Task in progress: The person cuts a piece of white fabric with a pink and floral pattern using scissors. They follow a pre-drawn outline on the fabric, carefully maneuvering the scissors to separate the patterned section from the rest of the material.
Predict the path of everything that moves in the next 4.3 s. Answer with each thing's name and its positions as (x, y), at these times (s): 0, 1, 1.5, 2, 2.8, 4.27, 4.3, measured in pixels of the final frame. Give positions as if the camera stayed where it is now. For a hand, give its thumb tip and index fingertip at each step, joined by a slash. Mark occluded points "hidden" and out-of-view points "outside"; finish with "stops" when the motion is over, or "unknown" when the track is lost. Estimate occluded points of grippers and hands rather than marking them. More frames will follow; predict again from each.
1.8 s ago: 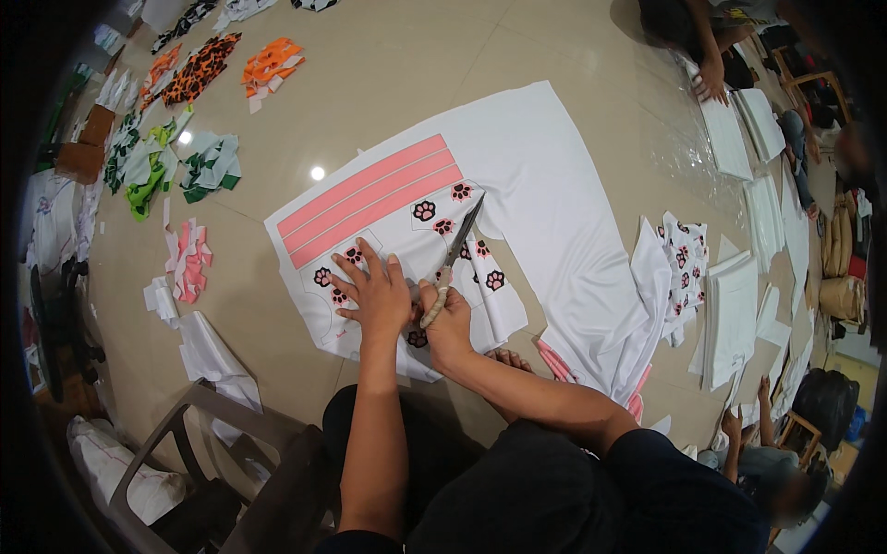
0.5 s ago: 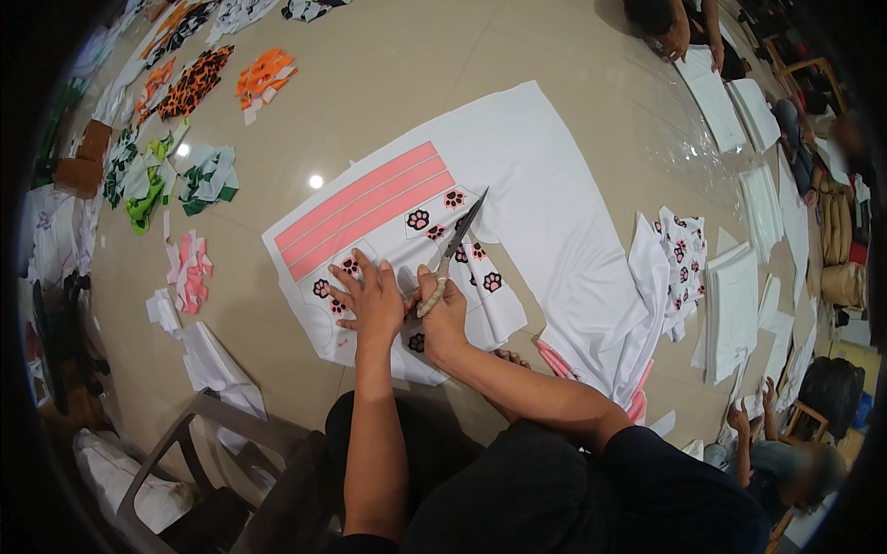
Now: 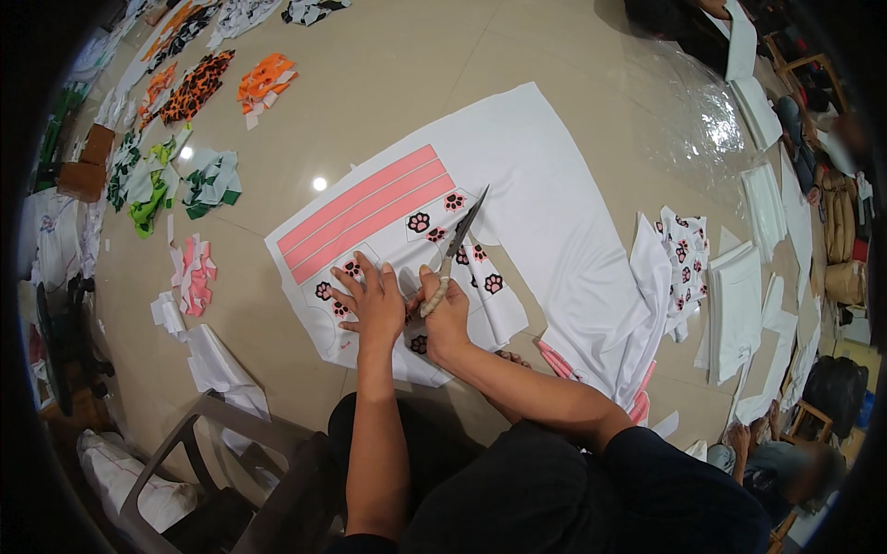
large tailor's scissors: (452, 252) (520, 271) (528, 244) (522, 240) (522, 239) (513, 232) (513, 232)
right hand: (425, 266)/(426, 286) (524, 302)/(535, 307) (536, 273)/(551, 275) (532, 271)/(546, 272) (529, 270)/(543, 270) (524, 264)/(536, 264) (523, 264)/(536, 263)

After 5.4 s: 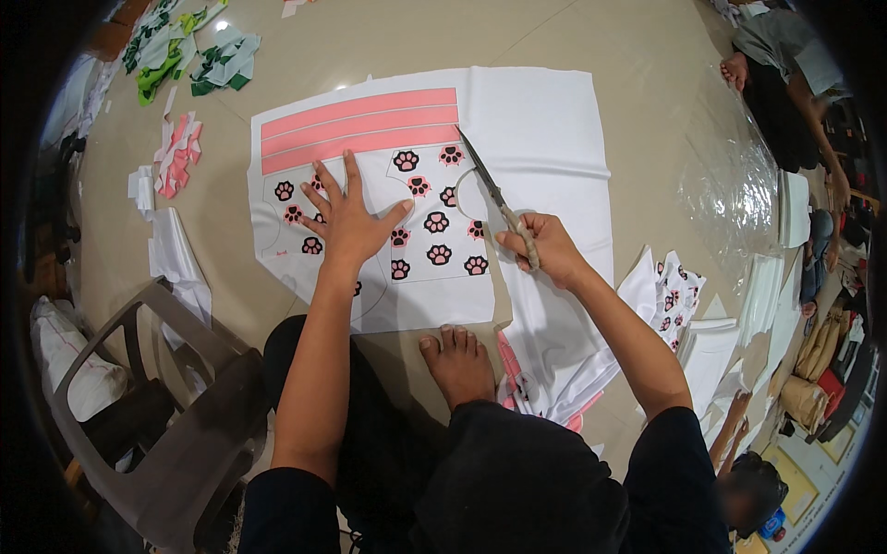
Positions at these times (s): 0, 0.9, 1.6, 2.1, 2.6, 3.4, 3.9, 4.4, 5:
large tailor's scissors: (500, 201) (486, 197) (480, 197) (470, 197) (467, 200) (467, 188) (468, 183) (467, 182) (468, 167)
right hand: (496, 236)/(515, 244) (479, 235)/(490, 243) (471, 233)/(481, 243) (459, 235)/(469, 243) (452, 234)/(464, 245) (449, 219)/(463, 229) (450, 214)/(463, 225) (450, 213)/(464, 224) (453, 201)/(466, 213)

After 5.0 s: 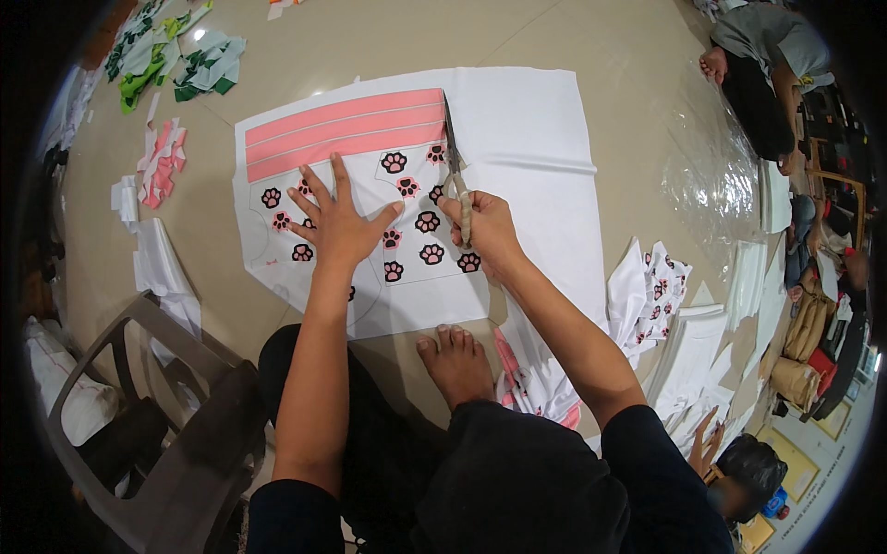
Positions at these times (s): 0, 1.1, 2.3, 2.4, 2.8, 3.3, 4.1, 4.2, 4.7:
large tailor's scissors: (455, 168) (453, 160) (460, 98) (489, 91) (585, 260) (596, 384) (560, 366) (561, 369) (499, 135)
paw-print fabric panel with pink stripes: hidden (357, 202) (363, 201) (350, 199) (311, 206) (319, 210) (319, 210) (319, 210) (327, 209)
large white fabric sheet with partial pink print: (547, 249) (547, 249) (547, 249) (547, 249) (547, 249) (547, 279) (506, 101) (534, 55) (534, 55)
right hand: (441, 202)/(453, 213) (436, 191)/(449, 203) (445, 118)/(455, 135) (469, 108)/(477, 126) (560, 289)/(562, 299) (569, 404)/(570, 409) (538, 395)/(546, 402) (540, 396)/(550, 402) (502, 194)/(532, 175)

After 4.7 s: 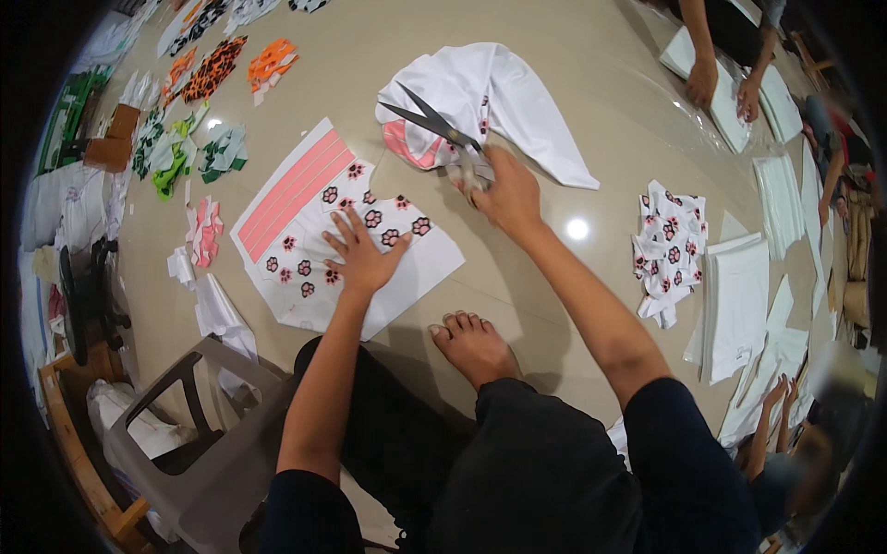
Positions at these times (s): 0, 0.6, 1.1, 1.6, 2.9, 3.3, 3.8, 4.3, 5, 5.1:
large tailor's scissors: (449, 134) (491, 52) (428, 188) (411, 201) (562, 180) (568, 229) (593, 274) (572, 315) (556, 305) (555, 304)
paw-print fabric panel with pink stripes: (337, 235) (401, 198) (354, 205) (360, 207) (415, 204) (418, 203) (444, 215) (437, 217) (423, 226) (423, 225)
left hand: (410, 239)/(346, 208) (389, 181)/(365, 150) (350, 229)/(306, 220) (359, 288)/(313, 237) (478, 297)/(488, 267) (467, 317)/(484, 285) (549, 264)/(566, 227) (433, 303)/(381, 239) (518, 274)/(518, 261) (518, 270)/(517, 262)
right hand: (470, 182)/(490, 158) (492, 98)/(512, 80) (460, 224)/(468, 196) (444, 223)/(448, 196) (556, 222)/(579, 205) (545, 270)/(564, 269) (568, 312)/(580, 311) (559, 349)/(568, 358) (544, 337)/(552, 346) (543, 337)/(552, 347)

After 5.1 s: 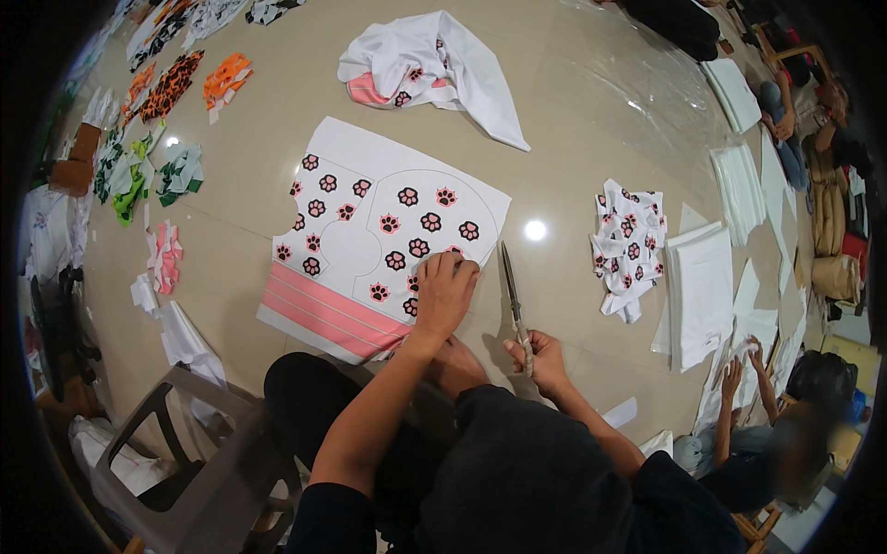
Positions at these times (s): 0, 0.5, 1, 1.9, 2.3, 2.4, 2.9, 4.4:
large tailor's scissors: (516, 307) (514, 296) (512, 295) (510, 297) (513, 292) (512, 289) (513, 284) (528, 326)
left hand: (476, 277)/(475, 269) (477, 278)/(476, 270) (477, 278)/(476, 270) (477, 278)/(476, 270) (477, 279)/(476, 272) (477, 279)/(476, 272) (477, 278)/(476, 272) (372, 254)/(333, 236)
right hand: (506, 341)/(516, 350) (503, 329)/(513, 339) (500, 327)/(511, 338) (501, 332)/(509, 338) (505, 325)/(512, 333) (505, 322)/(512, 329) (506, 317)/(514, 322) (521, 361)/(533, 366)

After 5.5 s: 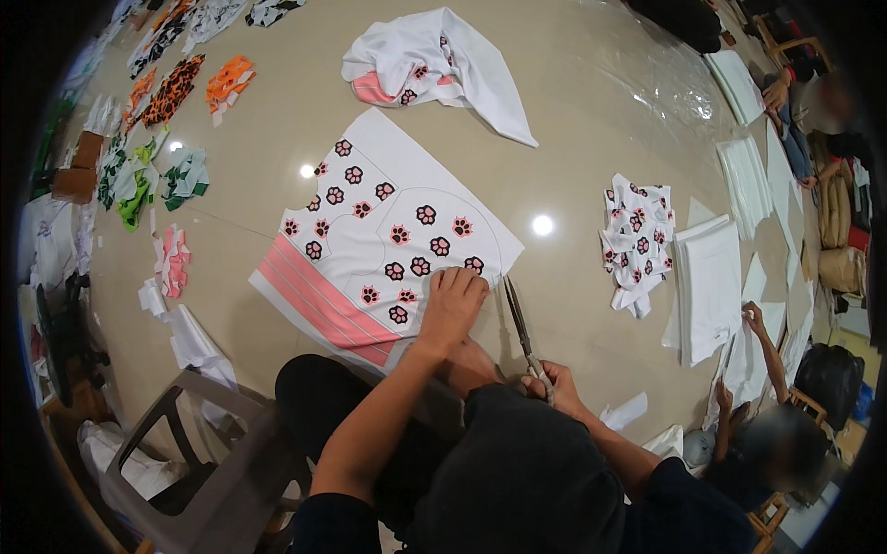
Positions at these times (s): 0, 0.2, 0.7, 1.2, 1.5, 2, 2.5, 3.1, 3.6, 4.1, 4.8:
large tailor's scissors: (525, 342) (523, 342) (513, 321) (513, 319) (513, 320) (514, 324) (517, 319) (518, 311) (520, 312) (520, 300) (522, 300)
right hand: (521, 377)/(525, 380) (519, 372)/(521, 376) (506, 352)/(512, 358) (504, 350)/(510, 357) (503, 351)/(509, 357) (506, 354)/(513, 360) (509, 351)/(518, 357) (510, 343)/(518, 348) (514, 346)/(525, 351) (515, 332)/(524, 338) (519, 336)/(531, 340)

